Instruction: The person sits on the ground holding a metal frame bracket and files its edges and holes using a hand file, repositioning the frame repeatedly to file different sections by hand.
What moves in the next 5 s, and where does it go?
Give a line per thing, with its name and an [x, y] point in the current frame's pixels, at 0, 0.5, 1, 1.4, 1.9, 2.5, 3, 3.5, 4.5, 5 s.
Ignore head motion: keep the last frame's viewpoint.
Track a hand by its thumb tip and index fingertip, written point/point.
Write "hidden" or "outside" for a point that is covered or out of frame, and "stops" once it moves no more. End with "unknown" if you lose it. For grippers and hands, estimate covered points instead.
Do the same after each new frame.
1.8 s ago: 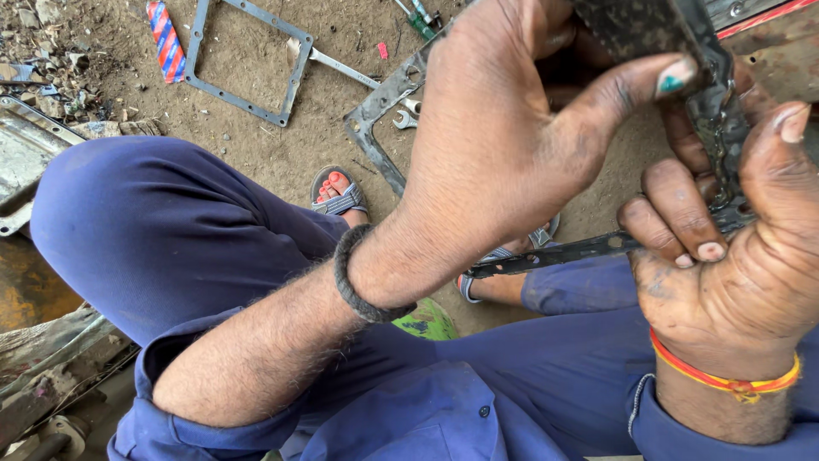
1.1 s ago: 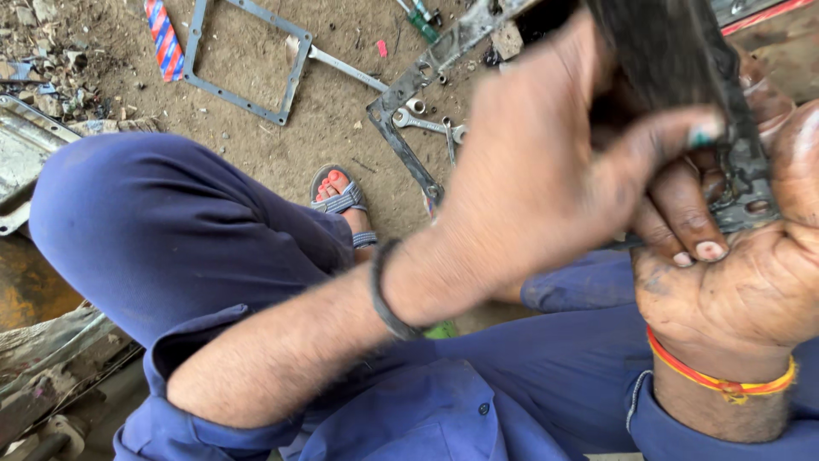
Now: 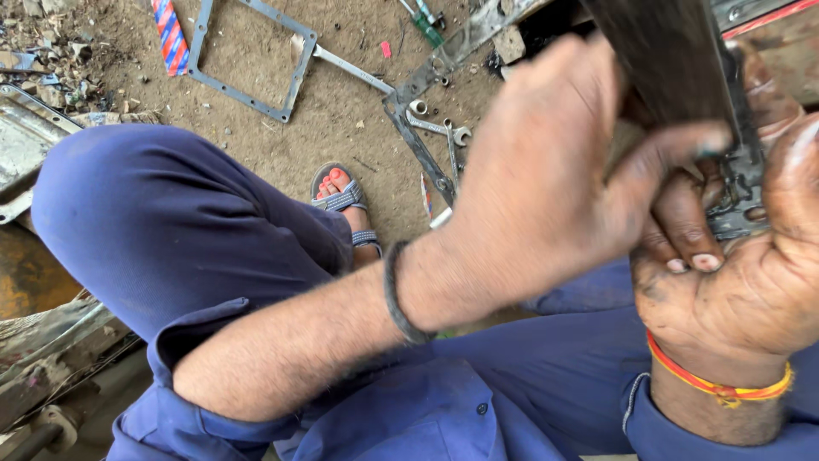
dark metal frame with bolt holes: [745, 166] [743, 155] [744, 166] [746, 149] [732, 91] [738, 110] [700, 69] [692, 73] [715, 57] [684, 63]
flat serrated metal blade (file): [665, 58] [644, 51] [624, 52] [597, 61] [611, 68] [646, 239] [793, 191] [788, 193] [793, 138] [777, 104]
left hand: [718, 126]/[621, 83] [717, 175]/[642, 141] [708, 152]/[620, 154] [706, 157]/[642, 149] [711, 197]/[682, 164] [686, 249]/[706, 181] [655, 218]/[733, 156] [658, 212]/[716, 137] [649, 196]/[710, 120] [657, 211]/[704, 126]
right hand: [818, 147]/[735, 100] [817, 163]/[724, 121] [802, 168]/[745, 113] outside/[767, 86] outside/[742, 90] outside/[781, 84] outside/[784, 57] outside/[760, 83] outside/[775, 119] [802, 183]/[767, 112]

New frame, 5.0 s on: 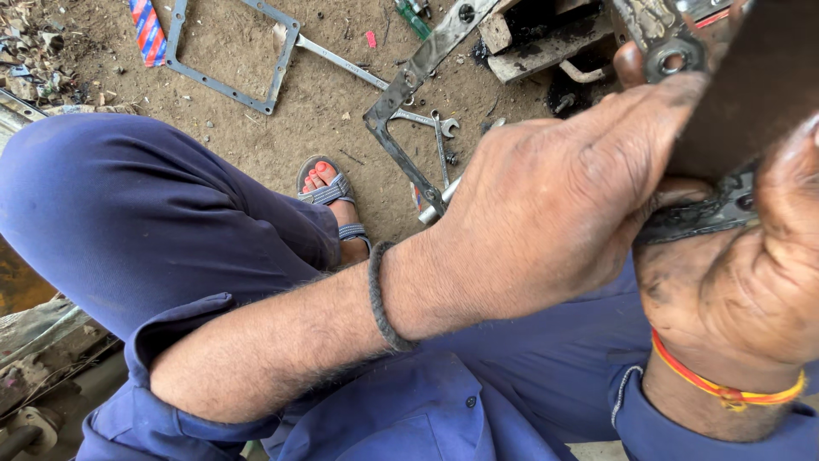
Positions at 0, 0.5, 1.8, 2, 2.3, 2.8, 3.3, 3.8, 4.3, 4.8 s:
dark metal frame with bolt holes: [665, 45] [720, 208] [643, 50] [616, 46] [617, 49] [676, 190] [694, 117] [727, 143] [667, 214] [630, 206]
flat serrated metal blade (file): [755, 83] [715, 77] [769, 138] [774, 151] [763, 145] [637, 87] [594, 30] [641, 22] [587, 40] [602, 8]
left hand: [640, 194]/[685, 107] [655, 195]/[684, 109] [654, 219]/[726, 102] [652, 205]/[753, 96] [653, 203]/[752, 94] [581, 220]/[575, 192] [565, 127]/[570, 63] [607, 142]/[639, 54] [523, 192]/[550, 120] [463, 126]/[492, 84]
right hand: [780, 163]/[746, 93] [770, 162]/[746, 94] [732, 158]/[733, 92] [716, 149]/[723, 82] [707, 154]/[709, 75] outside outside outside outside outside/[817, 115]

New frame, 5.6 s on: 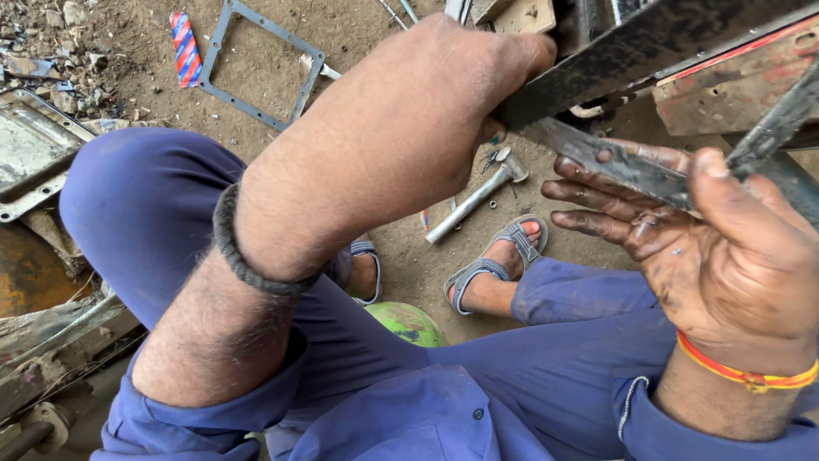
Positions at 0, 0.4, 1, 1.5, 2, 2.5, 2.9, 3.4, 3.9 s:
dark metal frame with bolt holes: [633, 170] [669, 87] [692, 138] [692, 146] [663, 89] [669, 131] [677, 85] [690, 117] [692, 76]
flat serrated metal blade (file): [640, 49] [616, 199] [611, 33] [613, 42] [589, 4] [579, 18] [567, 16] [600, 34] [566, 45]
left hand: [478, 103]/[521, 74] [535, 40]/[556, 16] [652, 77]/[622, 62] [658, 76]/[629, 51] [560, 1]/outside [622, 38]/[614, 28] [629, 75]/[600, 46] [680, 88]/[659, 63] [679, 139]/[662, 124]
right hand: [707, 150]/[606, 154] [755, 137]/[677, 100] [703, 166]/[680, 117] [699, 164]/[688, 120] [728, 166]/[685, 111] [687, 160]/[675, 104] [753, 133]/[672, 84] [768, 143]/[699, 91] [771, 130]/[698, 97]

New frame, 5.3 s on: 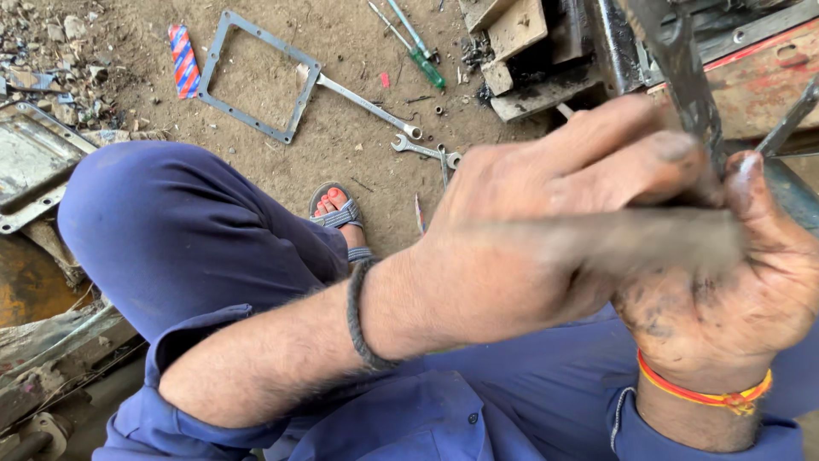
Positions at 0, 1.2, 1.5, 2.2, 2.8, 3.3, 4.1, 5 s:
dark metal frame with bolt holes: [687, 83] [720, 102] [773, 118] [787, 123] [813, 135] [813, 154] [677, 103] [600, 147]
flat serrated metal blade (file): [601, 239] [613, 117] [602, 73] [656, 86] [691, 205] [719, 255] [624, 52] [532, 35]
left hand: [632, 231]/[659, 184] [689, 216]/[690, 159] [668, 155]/[688, 148] [676, 201]/[663, 200] [637, 278]/[622, 251] [597, 331]/[580, 301] [691, 175]/[673, 142] [613, 105]/[566, 103]
right hand: [761, 153]/[670, 154] outside/[730, 120] [802, 228]/[747, 120] outside/[767, 102] outside outside/[761, 94] [801, 195]/[734, 80] [674, 214]/[650, 186]

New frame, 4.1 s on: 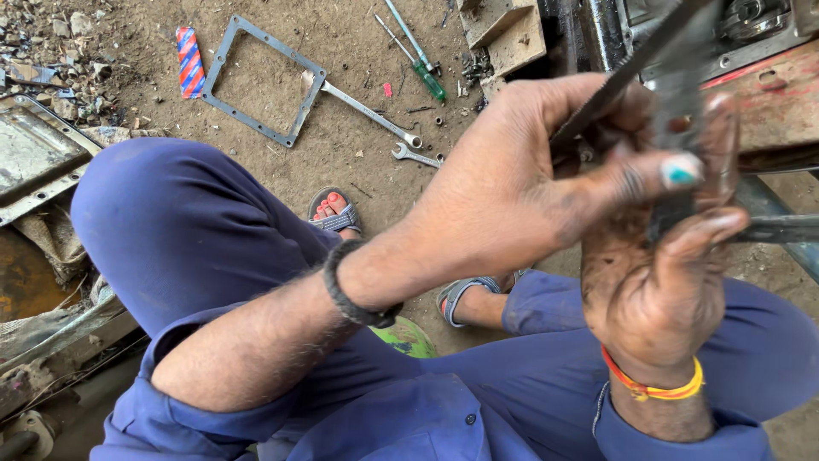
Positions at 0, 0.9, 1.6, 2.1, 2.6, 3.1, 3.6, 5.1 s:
dark metal frame with bolt holes: [678, 115] [606, 153] [599, 143] [595, 154] [606, 157] [732, 157] [670, 109] [641, 126]
flat serrated metal blade (file): [633, 67] [549, 47] [542, 39] [492, 24] [498, 12] [578, 46] [476, 197] [400, 127]
left hand: [694, 178]/[675, 150] [623, 114]/[578, 111] [617, 100]/[578, 98] [554, 72]/[528, 52] [510, 35]/[506, 16] [632, 135]/[651, 100] [681, 183]/[671, 156] [654, 173]/[638, 168]
right hand: [790, 200]/[726, 97] [673, 218]/[650, 192] [713, 210]/[683, 182] [732, 200]/[701, 185] [714, 191]/[676, 187] [743, 198]/[696, 176] [741, 218]/[706, 187] [709, 213]/[671, 196]

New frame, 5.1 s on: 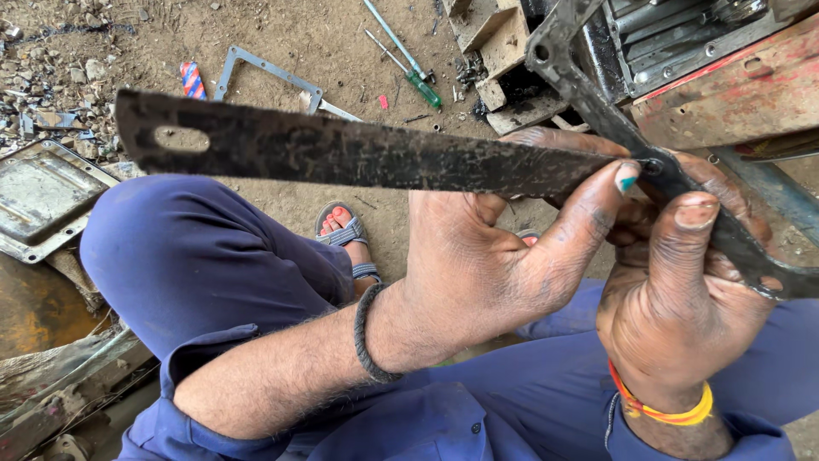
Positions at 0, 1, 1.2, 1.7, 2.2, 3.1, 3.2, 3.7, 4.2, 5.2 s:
dark metal frame with bolt holes: [621, 128] [620, 136] [618, 134] [669, 165] [744, 209] [651, 124] [655, 126] [675, 176] [665, 122] [683, 106]
flat serrated metal blade (file): [371, 154] [383, 242] [425, 315] [390, 291] [396, 143] [460, 126] [481, 103] [532, 83] [471, 103] [494, 119]
left hand: [622, 182]/[607, 178] [617, 200]/[615, 174] [613, 217]/[641, 178] [604, 219]/[632, 185] [617, 193]/[627, 172] [651, 211]/[631, 191] [650, 202]/[632, 188] [616, 168]/[561, 163] [625, 169]/[629, 155] [611, 134]/[619, 163]
right hand: [694, 213]/[659, 196] [689, 207]/[674, 178] [686, 202]/[666, 176] [693, 197]/[661, 176] [708, 194]/[666, 187] [730, 218]/[697, 180] [729, 219]/[699, 184] [716, 221]/[688, 184] [719, 217]/[705, 165] [690, 212]/[697, 131]

